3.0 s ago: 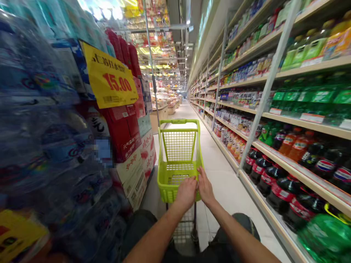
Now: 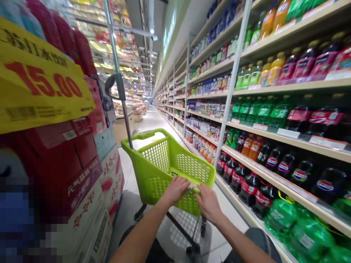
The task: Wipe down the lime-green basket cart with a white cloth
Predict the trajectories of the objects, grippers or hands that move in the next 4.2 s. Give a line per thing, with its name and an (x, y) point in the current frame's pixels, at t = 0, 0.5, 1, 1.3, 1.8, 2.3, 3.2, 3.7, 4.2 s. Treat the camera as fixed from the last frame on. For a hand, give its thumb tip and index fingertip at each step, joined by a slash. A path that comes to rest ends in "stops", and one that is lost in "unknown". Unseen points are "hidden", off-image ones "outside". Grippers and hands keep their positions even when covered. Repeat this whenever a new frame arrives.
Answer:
lime-green basket cart: (173, 174) (181, 173) (183, 174) (182, 174) (181, 174) (186, 170) (183, 169) (180, 172) (180, 175)
white cloth: (192, 188) (176, 168) (171, 166) (174, 169) (159, 163) (174, 164) (188, 170) (206, 173) (210, 175)
left hand: (191, 189)/(193, 186) (179, 169)/(179, 169) (170, 167)/(173, 166) (171, 166)/(170, 155) (151, 162)/(150, 155) (160, 162)/(158, 154) (172, 175)/(176, 165) (178, 182)/(181, 167) (175, 184)/(175, 167)
right hand: (202, 194)/(200, 188) (215, 183)/(212, 180) (204, 180)/(202, 170) (175, 170)/(173, 165) (165, 169)/(160, 160) (178, 169)/(175, 161) (193, 172)/(188, 165) (207, 175)/(201, 167) (214, 177)/(209, 169)

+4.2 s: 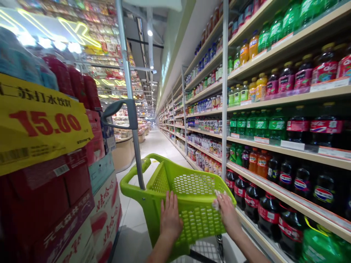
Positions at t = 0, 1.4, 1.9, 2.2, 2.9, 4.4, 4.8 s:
lime-green basket cart: (181, 205) (181, 201) (185, 203) (187, 200) (179, 203) stops
white cloth: (217, 202) (193, 191) (195, 194) (209, 191) (219, 193) (204, 208) (219, 208)
left hand: (176, 218)/(174, 195) (163, 208)/(161, 188) (173, 210)/(171, 189) (174, 210)/(174, 189) (164, 210)/(164, 191) (181, 232)/(183, 210) (186, 233)/(190, 210)
right hand: (221, 205)/(215, 194) (198, 202)/(192, 188) (206, 202)/(196, 191) (214, 200)/(205, 190) (226, 205)/(216, 193) (213, 218)/(204, 206) (229, 218)/(219, 205)

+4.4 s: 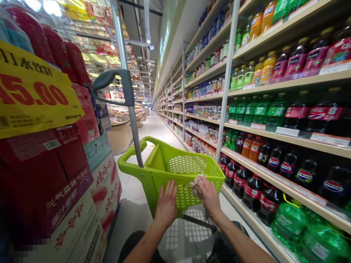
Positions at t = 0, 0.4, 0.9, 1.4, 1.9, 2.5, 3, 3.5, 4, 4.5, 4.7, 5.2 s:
lime-green basket cart: (173, 181) (172, 182) (174, 181) (177, 181) (183, 180) (190, 174) (189, 172) (188, 172) stops
white cloth: (197, 186) (210, 186) (209, 186) (156, 182) (156, 181) (176, 136) (176, 155) (177, 139) (175, 135) (171, 140) (171, 162) (178, 169)
left hand: (175, 204)/(177, 187) (179, 205)/(184, 187) (167, 195)/(171, 178) (137, 176)/(135, 165) (150, 175)/(151, 166) (167, 172)/(166, 163) (167, 173)/(167, 163) (167, 171)/(167, 165) (167, 173)/(169, 166) (163, 173)/(164, 166) stops
right hand: (204, 194)/(197, 184) (218, 194)/(211, 183) (215, 188)/(208, 178) (164, 183)/(158, 173) (163, 176)/(157, 165) (177, 140)/(168, 131) (176, 159)/(169, 152) (182, 142)/(176, 134) (177, 141)/(171, 136) (174, 146)/(169, 139) (173, 167)/(170, 158) (181, 170)/(177, 165)

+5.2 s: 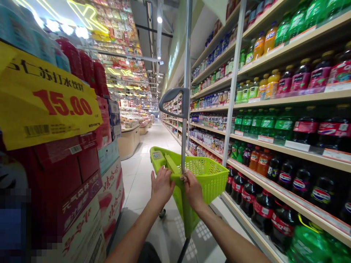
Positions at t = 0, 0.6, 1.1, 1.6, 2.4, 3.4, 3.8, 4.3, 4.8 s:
white cloth: (184, 178) (187, 201) (186, 195) (187, 190) (183, 178) (186, 177) (176, 142) (177, 161) (178, 177)
left hand: (171, 180)/(172, 174) (172, 179)/(174, 173) (186, 198)/(187, 192) (175, 186)/(177, 174) (174, 190)/(176, 174) (167, 180)/(169, 174) (167, 182)/(170, 174) (167, 181)/(169, 170) (166, 180)/(165, 175)
right hand: (188, 179)/(183, 173) (188, 202)/(183, 193) (189, 207)/(186, 192) (188, 197)/(183, 187) (187, 189)/(183, 177) (187, 175)/(182, 166) (176, 154)/(170, 150) (177, 171)/(170, 167) (180, 181)/(173, 175)

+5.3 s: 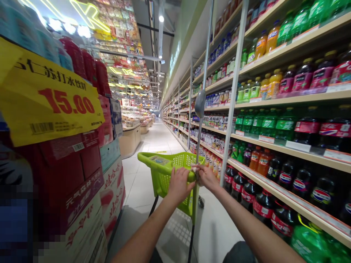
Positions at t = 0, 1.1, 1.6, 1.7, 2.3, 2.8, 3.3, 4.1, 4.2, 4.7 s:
white cloth: (196, 171) (186, 163) (171, 170) (165, 166) (164, 163) (192, 163) (192, 166) (159, 162) (164, 161) (168, 160)
left hand: (194, 182)/(192, 172) (186, 168)/(186, 160) (172, 167)/(171, 162) (168, 164)/(165, 159) (163, 165)/(165, 162) (189, 165)/(189, 162) (190, 168)/(190, 165) (163, 162)/(164, 161) (164, 162)/(165, 161) (169, 162)/(171, 160)
right hand: (199, 170)/(191, 167) (192, 160)/(190, 154) (194, 171)/(193, 165) (192, 172)/(191, 165) (193, 174)/(191, 165) (199, 173)/(197, 160) (197, 173)/(198, 159) (197, 175)/(196, 167) (198, 175)/(196, 167) (200, 176)/(198, 167)

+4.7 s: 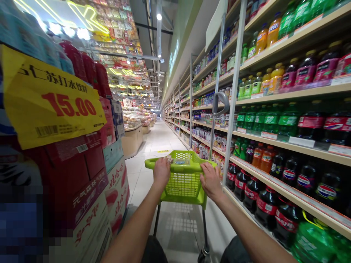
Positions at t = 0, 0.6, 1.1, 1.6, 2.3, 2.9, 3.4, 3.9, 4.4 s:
white cloth: (169, 159) (185, 160) (187, 162) (218, 164) (167, 159) (167, 159) (173, 159) stops
left hand: (171, 161)/(172, 159) (185, 163)/(185, 159) (189, 162)/(188, 160) (217, 168)/(216, 165) (170, 161)/(171, 160) (167, 161)/(168, 159) (175, 160)/(177, 160) stops
right hand: (202, 174)/(199, 165) (205, 176)/(200, 166) (208, 176)/(202, 164) (227, 163)/(226, 156) (206, 171)/(203, 164) (205, 172)/(203, 165) (206, 173)/(203, 164) stops

